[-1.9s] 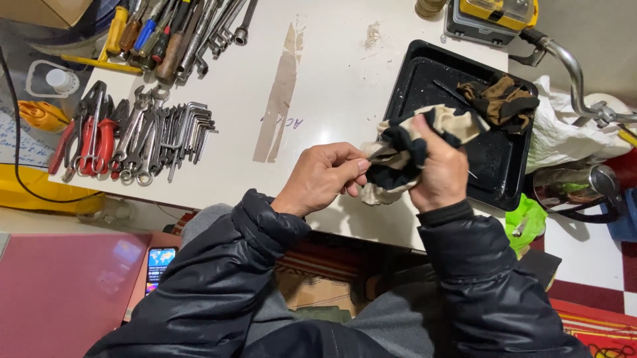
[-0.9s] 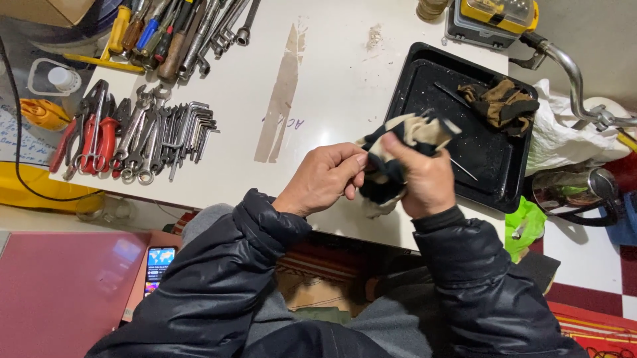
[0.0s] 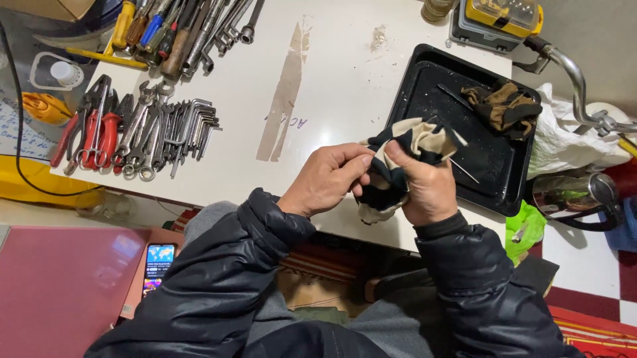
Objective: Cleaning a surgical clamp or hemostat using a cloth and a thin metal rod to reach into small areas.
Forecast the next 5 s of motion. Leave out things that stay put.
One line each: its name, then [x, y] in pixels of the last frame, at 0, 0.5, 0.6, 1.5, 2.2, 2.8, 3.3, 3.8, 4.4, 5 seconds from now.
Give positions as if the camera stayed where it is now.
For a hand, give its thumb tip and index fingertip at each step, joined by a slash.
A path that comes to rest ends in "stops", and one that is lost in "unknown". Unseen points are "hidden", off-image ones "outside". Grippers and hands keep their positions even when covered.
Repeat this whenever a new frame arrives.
black and cream striped cloth: [403, 162] [428, 151] [418, 154] [444, 160] [432, 153] [401, 166] [418, 140] [428, 138] [387, 156] [392, 157]
curved-tip dark metal tweezers: hidden [397, 142] [386, 153] [393, 164] [387, 141] [343, 125] [369, 134] [376, 140] [368, 144] [359, 148]
left hand: [366, 159]/[377, 159] [365, 159]/[377, 167] [368, 160]/[380, 168] [368, 169]/[376, 180] [363, 140]/[373, 134] [348, 124]/[363, 130] [359, 140]/[374, 141] [362, 141]/[374, 139] [361, 137]/[370, 132] [364, 152]/[367, 148]
right hand: [389, 146]/[403, 133] [482, 115]/[449, 113] [434, 125]/[427, 116] [420, 150]/[431, 152] [441, 119]/[442, 120] [391, 144]/[401, 140] [407, 130]/[423, 126] [409, 125]/[426, 123] [361, 147]/[375, 147] [381, 152]/[383, 162]

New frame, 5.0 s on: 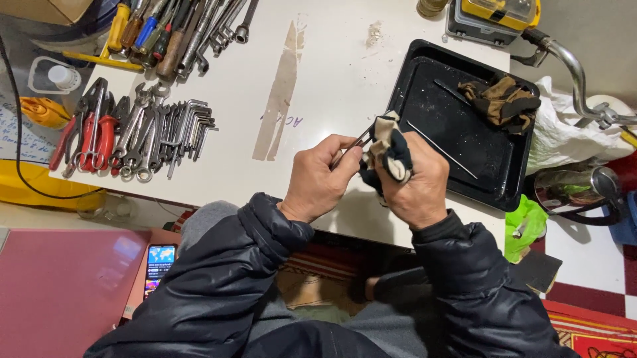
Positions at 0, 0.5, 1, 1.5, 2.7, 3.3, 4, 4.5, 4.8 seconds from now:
black and cream striped cloth: [386, 154] [394, 153] [381, 161] [396, 146] [406, 160] [416, 153] [382, 161] [437, 135] [387, 161]
curved-tip dark metal tweezers: [353, 145] [357, 152] [356, 147] [362, 154] [374, 147] [375, 134] [368, 143] [375, 136] [373, 140]
left hand: [358, 150]/[361, 146] [362, 154]/[359, 156] [358, 153]/[356, 155] [361, 160]/[355, 160] [357, 150]/[367, 160] [353, 150]/[365, 154] [357, 152]/[364, 154] [353, 154]/[360, 153] [357, 155]/[364, 164]
right hand: [375, 149]/[377, 159] [381, 148]/[388, 151] [364, 163]/[374, 152] [394, 145]/[393, 132] [411, 131]/[417, 121] [413, 127]/[429, 127] [378, 155]/[379, 142] [429, 124]/[432, 128] [370, 162]/[381, 158]

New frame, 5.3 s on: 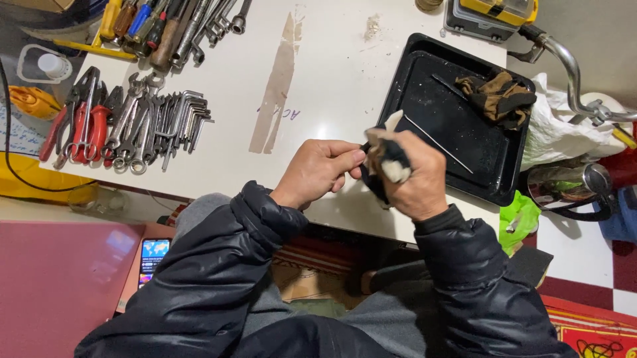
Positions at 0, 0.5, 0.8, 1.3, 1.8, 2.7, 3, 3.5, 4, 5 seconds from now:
black and cream striped cloth: [385, 157] [396, 156] [432, 135] [385, 158] [402, 153] [385, 150] [428, 133] [300, 200] [336, 93] [396, 95]
curved-tip dark metal tweezers: [372, 141] [370, 148] [379, 141] [370, 145] [360, 148] [364, 150] [371, 145] [308, 104] [280, 98] [315, 117]
left hand: [356, 155]/[363, 152] [359, 158]/[366, 153] [354, 154]/[364, 158] [354, 151]/[365, 162] [349, 150]/[356, 167] [352, 149]/[357, 168] [347, 151]/[354, 167] [291, 121]/[307, 127] [267, 115]/[283, 120] [294, 126]/[310, 135]
right hand: [367, 153]/[371, 143] [377, 151]/[386, 145] [429, 113]/[435, 111] [366, 153]/[375, 160] [386, 148]/[405, 140] [370, 150]/[382, 142] [427, 119]/[432, 120] [323, 216]/[311, 191] [336, 106]/[343, 84] [390, 78]/[395, 68]

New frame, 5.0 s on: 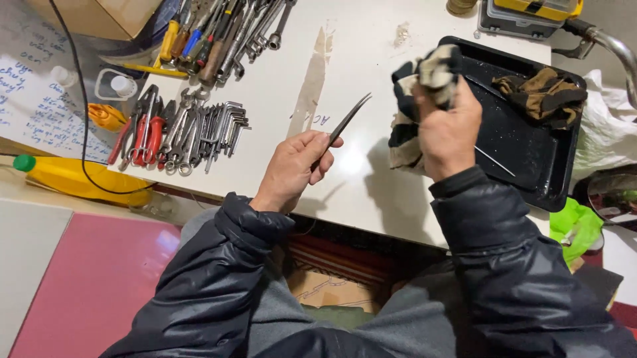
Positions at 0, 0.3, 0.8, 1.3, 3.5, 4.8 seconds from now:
black and cream striped cloth: [420, 99] [366, 146] [431, 109] [387, 154] [462, 176] [438, 187]
curved-tip dark metal tweezers: [341, 125] [345, 131] [371, 138] hidden [125, 115] hidden
left hand: [322, 135]/[337, 143] [329, 137]/[341, 148] [357, 148]/[369, 158] [356, 140]/[368, 150] [148, 131]/[140, 130] [431, 102]/[442, 96]
right hand: [413, 83]/[417, 74] [361, 124]/[358, 117] [460, 64]/[444, 67] [387, 110]/[369, 121] [500, 109]/[468, 143] [421, 199]/[416, 177]

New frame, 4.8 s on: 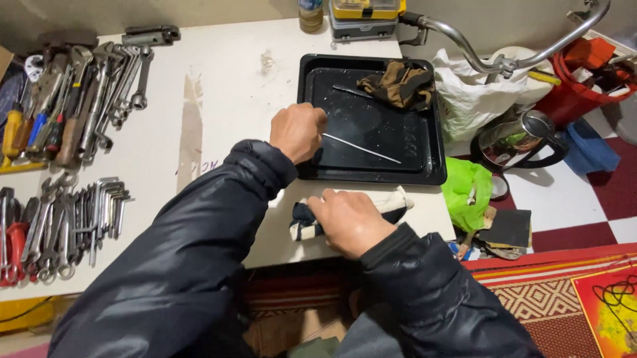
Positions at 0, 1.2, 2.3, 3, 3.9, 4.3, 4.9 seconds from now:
black and cream striped cloth: [343, 212] [372, 217] [270, 196] [290, 159] [321, 152] [321, 151] [339, 136]
straight black tweezers: [352, 92] [364, 92] [265, 145] [258, 192] [281, 182] [285, 170] [286, 175]
left hand: [315, 132]/[323, 122] [349, 86]/[346, 84] [256, 203]/[264, 200] [251, 200]/[270, 203] [278, 196]/[292, 190] stops
right hand: [333, 228]/[321, 209] [323, 221]/[324, 217] [251, 191]/[254, 166] [278, 114]/[286, 142] [312, 121]/[314, 121] [344, 92]/[324, 118] [349, 101]/[339, 99]

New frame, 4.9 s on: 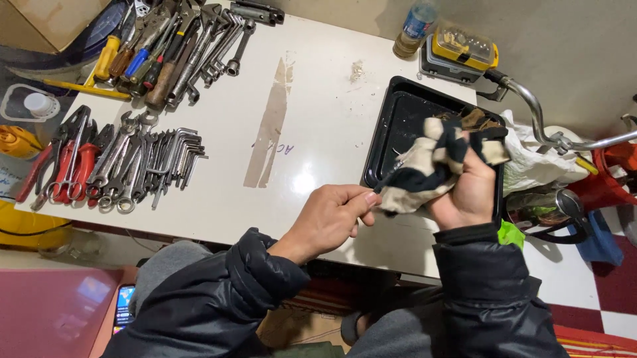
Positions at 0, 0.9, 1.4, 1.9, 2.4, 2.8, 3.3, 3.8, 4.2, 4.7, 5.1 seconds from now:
black and cream striped cloth: [433, 166] [417, 176] [423, 171] [420, 174] [407, 183] [422, 175] [412, 181] [444, 173] [406, 179] [405, 174] [426, 169]
left hand: [369, 196]/[378, 199] [377, 192]/[389, 207] [376, 196]/[388, 210] [375, 194]/[384, 211] [375, 189]/[386, 206] [377, 193]/[384, 214] [377, 192]/[388, 196] [374, 199]/[377, 199] [375, 191]/[383, 202] stops
right hand: [453, 141]/[447, 136] [425, 156]/[418, 158] [431, 143]/[429, 148] [427, 145]/[422, 153] [413, 155]/[407, 172] [426, 144]/[422, 154] [421, 157]/[412, 154] [457, 148]/[458, 146] [405, 155]/[399, 166] [417, 148]/[396, 161] [460, 138]/[439, 143]

